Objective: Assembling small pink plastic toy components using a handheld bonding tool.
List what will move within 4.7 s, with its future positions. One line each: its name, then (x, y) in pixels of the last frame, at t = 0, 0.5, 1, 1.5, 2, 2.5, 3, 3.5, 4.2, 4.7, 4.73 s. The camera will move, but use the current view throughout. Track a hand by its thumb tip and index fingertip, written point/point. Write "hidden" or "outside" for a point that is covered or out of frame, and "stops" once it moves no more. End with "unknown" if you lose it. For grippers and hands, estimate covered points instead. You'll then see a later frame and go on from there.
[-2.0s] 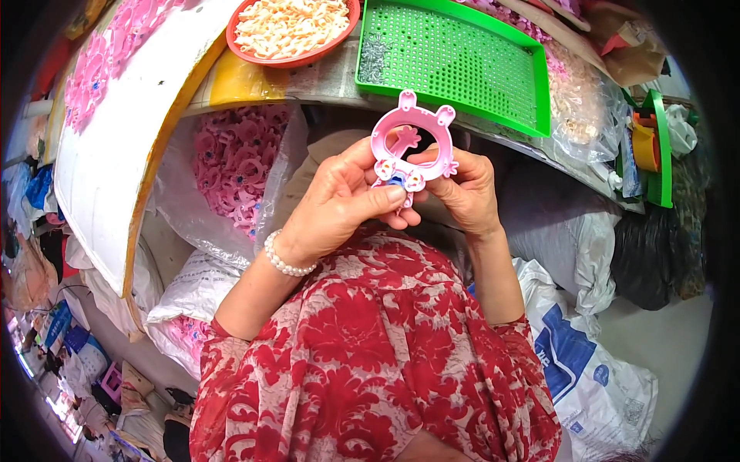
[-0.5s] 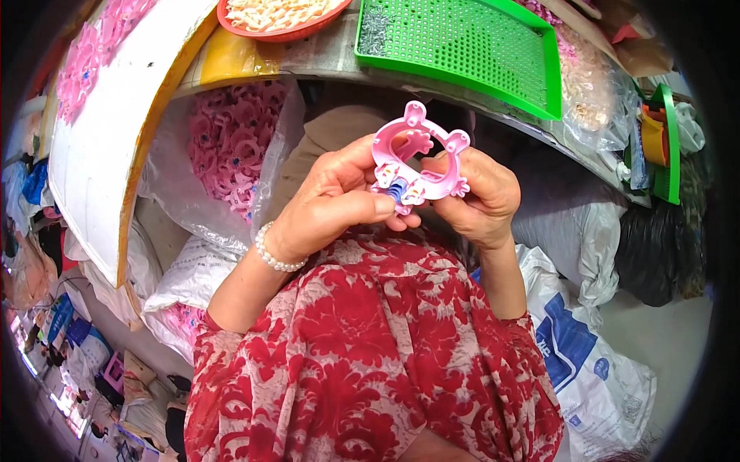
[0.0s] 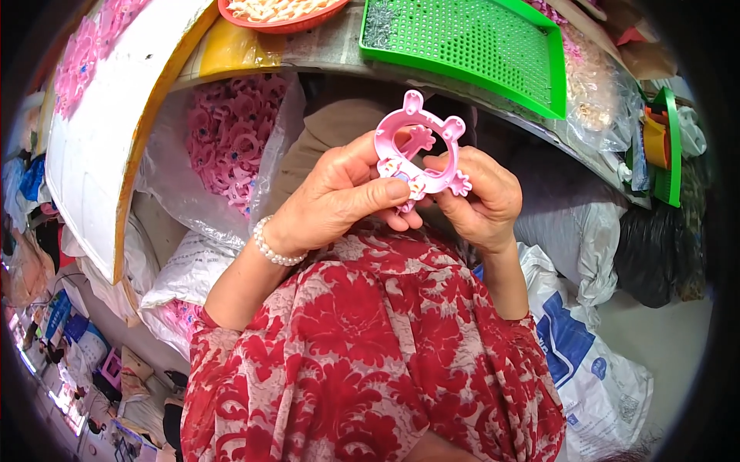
pink plastic toy shell with ears: (415, 154) (411, 144) (414, 157) (415, 160) (411, 160) (410, 163) (400, 153) (396, 151) (409, 154) (410, 145) (409, 145)
left hand: (406, 180)/(423, 147) (397, 172)/(413, 145) (404, 185)/(413, 146) (405, 189)/(411, 139) (405, 191)/(411, 143) (400, 193)/(411, 143) (389, 192)/(410, 158) (394, 186)/(401, 136) (396, 176)/(399, 129) (385, 161)/(401, 148) (385, 161)/(401, 149)
right hand: (431, 188)/(432, 161) (423, 173)/(418, 155) (427, 181)/(424, 159) (430, 179)/(426, 163) (431, 176)/(428, 153) (425, 177)/(427, 161) (418, 192)/(418, 171) (412, 177)/(416, 149) (425, 162)/(412, 156) (434, 146)/(416, 153) (434, 145)/(416, 153)

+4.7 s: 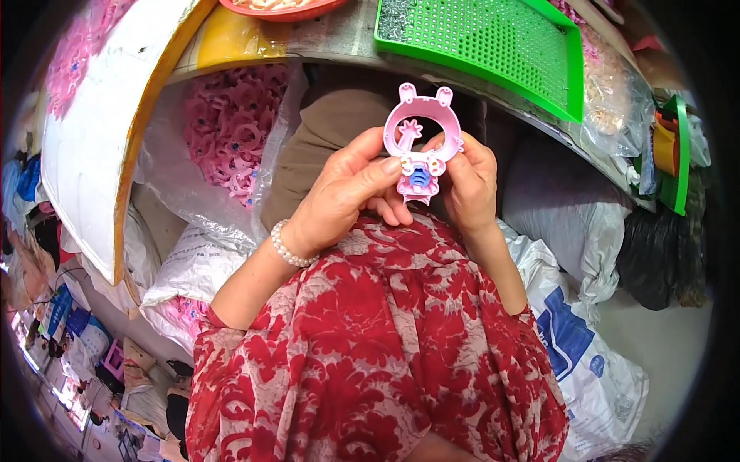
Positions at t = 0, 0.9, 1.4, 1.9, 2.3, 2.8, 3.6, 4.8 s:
pink plastic toy shell with ears: (421, 142) (417, 108) (407, 119) (401, 128) (407, 133) (407, 136) (431, 149) (422, 139)
left hand: (396, 159)/(412, 146) (413, 157)/(391, 92) (408, 168)/(388, 96) (410, 156)/(397, 108) (415, 164)/(400, 117) (415, 168)/(396, 108) (417, 175)/(405, 112) (409, 166)/(405, 113)
right hand: (446, 143)/(427, 150) (424, 133)/(415, 119) (417, 145)/(424, 105) (410, 168)/(421, 119) (432, 179)/(431, 127) (439, 164)/(430, 136) (445, 167)/(433, 150) (454, 177)/(451, 137)

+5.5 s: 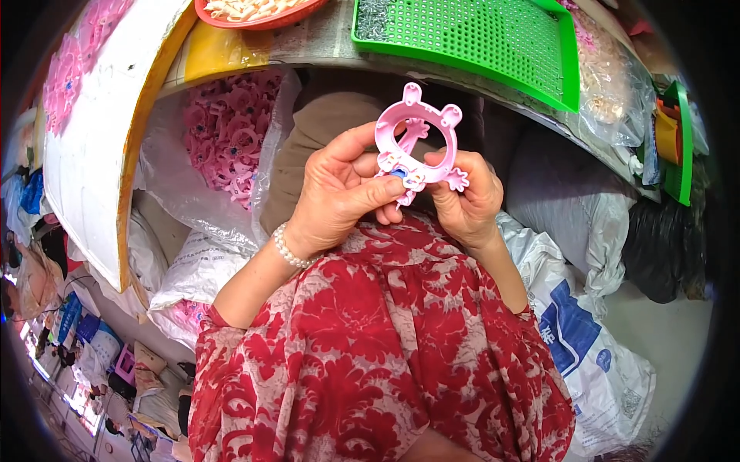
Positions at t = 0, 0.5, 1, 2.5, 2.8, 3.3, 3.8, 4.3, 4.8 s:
left hand: (400, 180)/(396, 123) (397, 180)/(390, 120) (397, 180)/(393, 123) (391, 176)/(389, 113) (394, 173)/(403, 133) (398, 179)/(404, 146) (401, 181)/(406, 142) (393, 173)/(390, 124) (395, 171)/(392, 126)
right hand: (421, 179)/(431, 155) (416, 181)/(425, 155) (427, 176)/(422, 156) (427, 196)/(420, 153) (426, 196)/(425, 148) (445, 163)/(408, 158) (445, 163)/(412, 161) (417, 185)/(411, 148) (425, 163)/(417, 150)

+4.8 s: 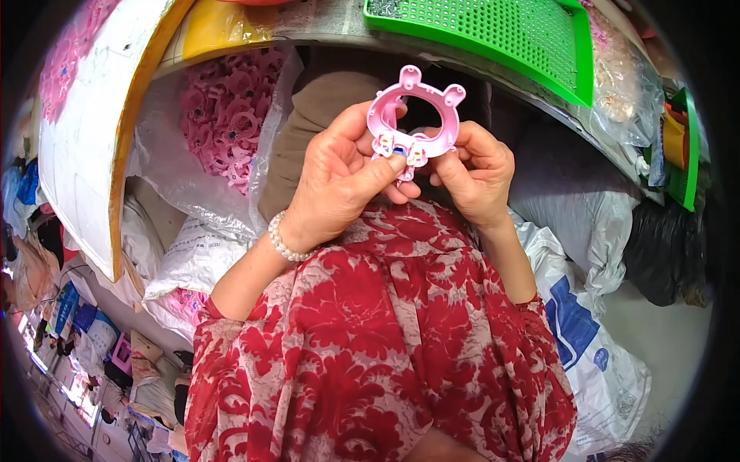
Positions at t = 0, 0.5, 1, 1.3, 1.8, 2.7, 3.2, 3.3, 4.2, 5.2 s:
pink plastic toy shell with ears: (410, 125) (410, 127) (385, 97) (391, 100) (404, 115) (401, 118) (400, 114) (393, 110) (396, 117) (404, 126)
left hand: (403, 154)/(400, 108) (405, 157)/(403, 114) (392, 130)/(366, 83) (389, 134)/(356, 81) (398, 158)/(379, 89) (391, 152)/(373, 94) (392, 142)/(371, 92) (389, 145)/(374, 97) (393, 156)/(389, 110) (400, 158)/(400, 113)
right hand: (435, 147)/(426, 133) (433, 147)/(421, 135) (411, 161)/(435, 134) (403, 134)/(418, 132) (419, 150)/(420, 140) (412, 153)/(416, 143) (408, 151)/(413, 144) (408, 149)/(413, 142) (426, 138)/(424, 114) (435, 131)/(432, 131)

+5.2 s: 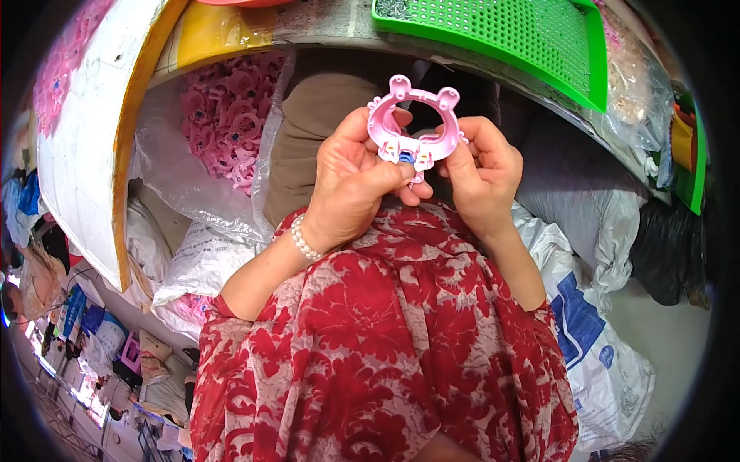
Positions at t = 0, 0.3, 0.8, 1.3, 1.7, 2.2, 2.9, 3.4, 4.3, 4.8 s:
pink plastic toy shell with ears: (413, 131) (417, 127) (414, 127) (415, 141) (416, 143) (407, 132) (403, 133) (398, 126) (405, 121) (417, 123)
left hand: (409, 165)/(408, 117) (410, 165)/(404, 116) (408, 162)/(404, 120) (406, 174)/(409, 129) (408, 176)/(410, 128) (407, 168)/(405, 126) (412, 171)/(404, 124) (403, 150)/(405, 120) (402, 146)/(403, 115) (414, 162)/(406, 111)
right hand: (444, 135)/(441, 134) (444, 131)/(433, 134) (441, 133)/(429, 137) (442, 144)/(435, 148) (442, 143)/(435, 146) (438, 139)/(430, 142) (439, 139)/(439, 141) (436, 139)/(439, 137) (432, 141)/(437, 141) (441, 129)/(433, 127)

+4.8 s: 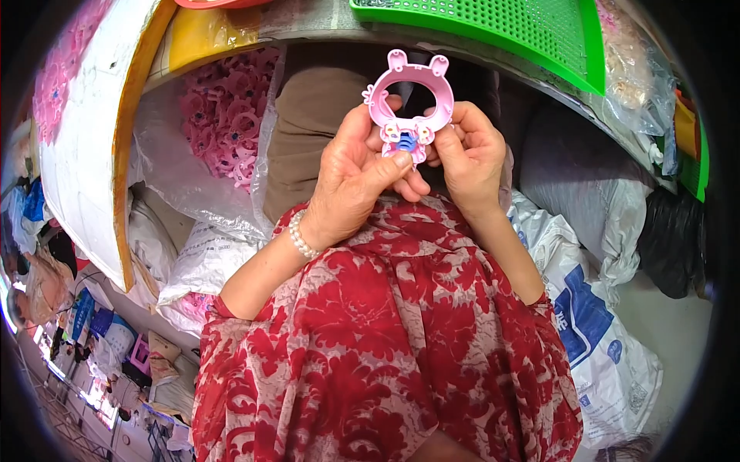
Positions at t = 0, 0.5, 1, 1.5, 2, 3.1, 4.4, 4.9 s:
pink plastic toy shell with ears: (409, 111) (401, 120) (436, 98) (446, 65) (439, 83) (443, 104) (448, 118) (429, 115)
left hand: (407, 150)/(398, 100) (407, 159)/(395, 108) (440, 148)/(416, 82) (459, 146)/(411, 33) (437, 155)/(411, 46) (429, 129)/(426, 70) (447, 166)/(420, 73) (438, 158)/(417, 78)
right hand: (435, 116)/(427, 115) (426, 133)/(419, 132) (452, 125)/(451, 128) (475, 93)/(455, 87) (468, 103)/(450, 93) (456, 126)/(444, 119) (460, 126)/(447, 130) (456, 129)/(447, 132)

